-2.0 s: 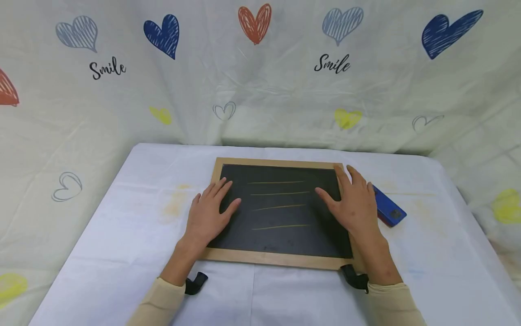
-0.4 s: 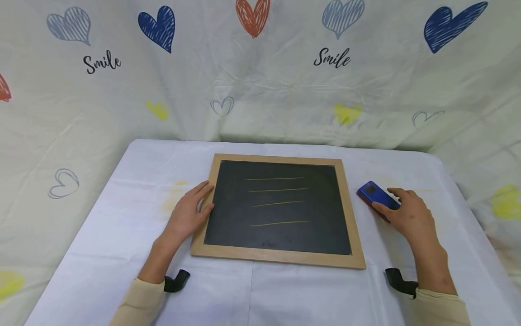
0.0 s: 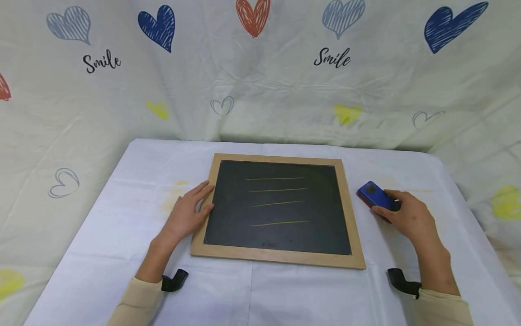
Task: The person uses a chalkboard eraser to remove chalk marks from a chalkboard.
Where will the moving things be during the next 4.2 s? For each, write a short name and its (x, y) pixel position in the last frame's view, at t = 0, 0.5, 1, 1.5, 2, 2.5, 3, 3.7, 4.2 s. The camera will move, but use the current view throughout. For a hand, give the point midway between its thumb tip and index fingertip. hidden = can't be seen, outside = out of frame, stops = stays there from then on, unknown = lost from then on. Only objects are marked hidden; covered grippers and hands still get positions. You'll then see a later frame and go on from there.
blue chalkboard eraser: (379, 200) (375, 197) (359, 199) (345, 205) (335, 212) (327, 215) (322, 216) (313, 215) (304, 216)
right hand: (389, 200) (382, 197) (365, 201) (353, 206) (342, 213) (333, 216) (329, 217) (318, 215) (309, 216)

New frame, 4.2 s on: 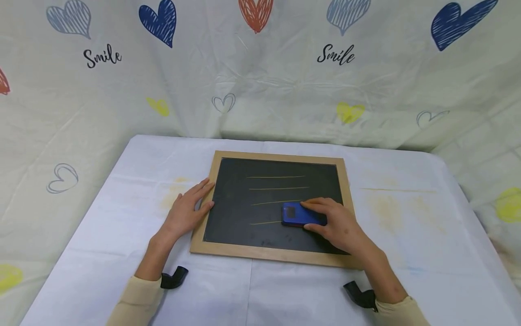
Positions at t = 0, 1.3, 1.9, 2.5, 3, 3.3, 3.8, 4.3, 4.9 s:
blue chalkboard eraser: (305, 216) (280, 216) (269, 217) (259, 218) (257, 218) (267, 218) (282, 217) (297, 217) (313, 215)
right hand: (311, 215) (284, 217) (272, 218) (261, 218) (261, 219) (270, 218) (287, 218) (304, 217) (320, 216)

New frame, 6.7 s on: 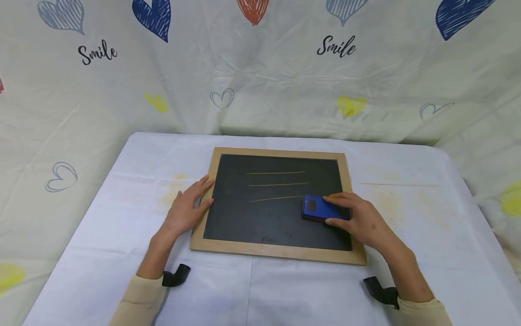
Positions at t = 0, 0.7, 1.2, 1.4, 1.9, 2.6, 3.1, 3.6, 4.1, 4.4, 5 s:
blue chalkboard eraser: (326, 210) (325, 196) (323, 196) (320, 196) (312, 196) (301, 197) (292, 197) (281, 200) (271, 201) (266, 202) (259, 203)
right hand: (332, 210) (331, 197) (329, 197) (326, 197) (317, 197) (305, 197) (297, 198) (285, 200) (274, 201) (269, 202) (263, 202)

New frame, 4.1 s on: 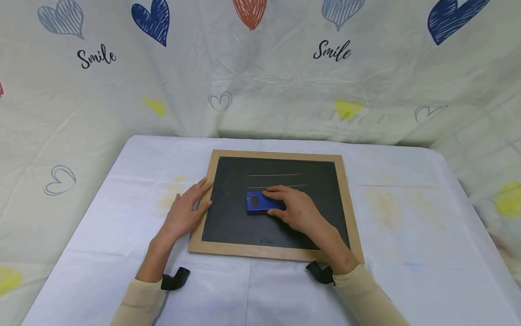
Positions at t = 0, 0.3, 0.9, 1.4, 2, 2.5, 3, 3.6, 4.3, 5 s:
blue chalkboard eraser: (269, 203) (264, 204) (257, 205) (261, 204) (277, 202) (289, 200) (300, 199) (312, 199) (323, 198) (324, 192)
right hand: (272, 203) (267, 204) (261, 204) (266, 204) (282, 202) (295, 200) (306, 200) (319, 199) (330, 198) (332, 194)

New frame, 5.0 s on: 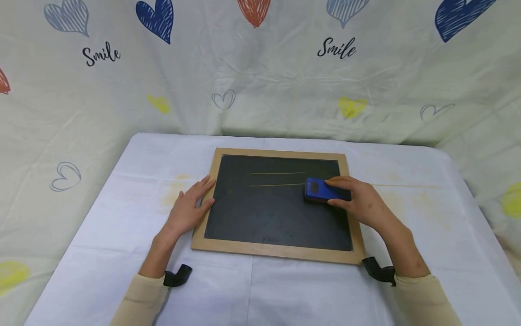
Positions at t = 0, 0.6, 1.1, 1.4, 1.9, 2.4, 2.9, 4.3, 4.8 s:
blue chalkboard eraser: (327, 191) (328, 187) (324, 185) (323, 184) (318, 184) (311, 184) (303, 184) (277, 186) (266, 187)
right hand: (335, 193) (334, 187) (331, 184) (330, 184) (324, 184) (317, 183) (309, 183) (282, 186) (270, 187)

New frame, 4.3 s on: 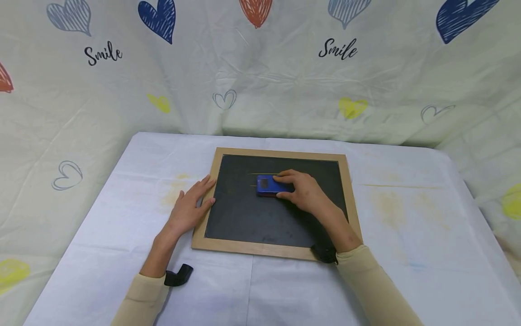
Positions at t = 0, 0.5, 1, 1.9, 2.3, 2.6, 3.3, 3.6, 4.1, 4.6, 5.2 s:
blue chalkboard eraser: (278, 186) (267, 187) (261, 188) (261, 188) (269, 188) (278, 188) (294, 188) (302, 188) (310, 189) (320, 188) (323, 188)
right hand: (282, 186) (271, 187) (265, 188) (267, 188) (275, 188) (284, 188) (301, 188) (309, 188) (317, 189) (328, 188) (330, 188)

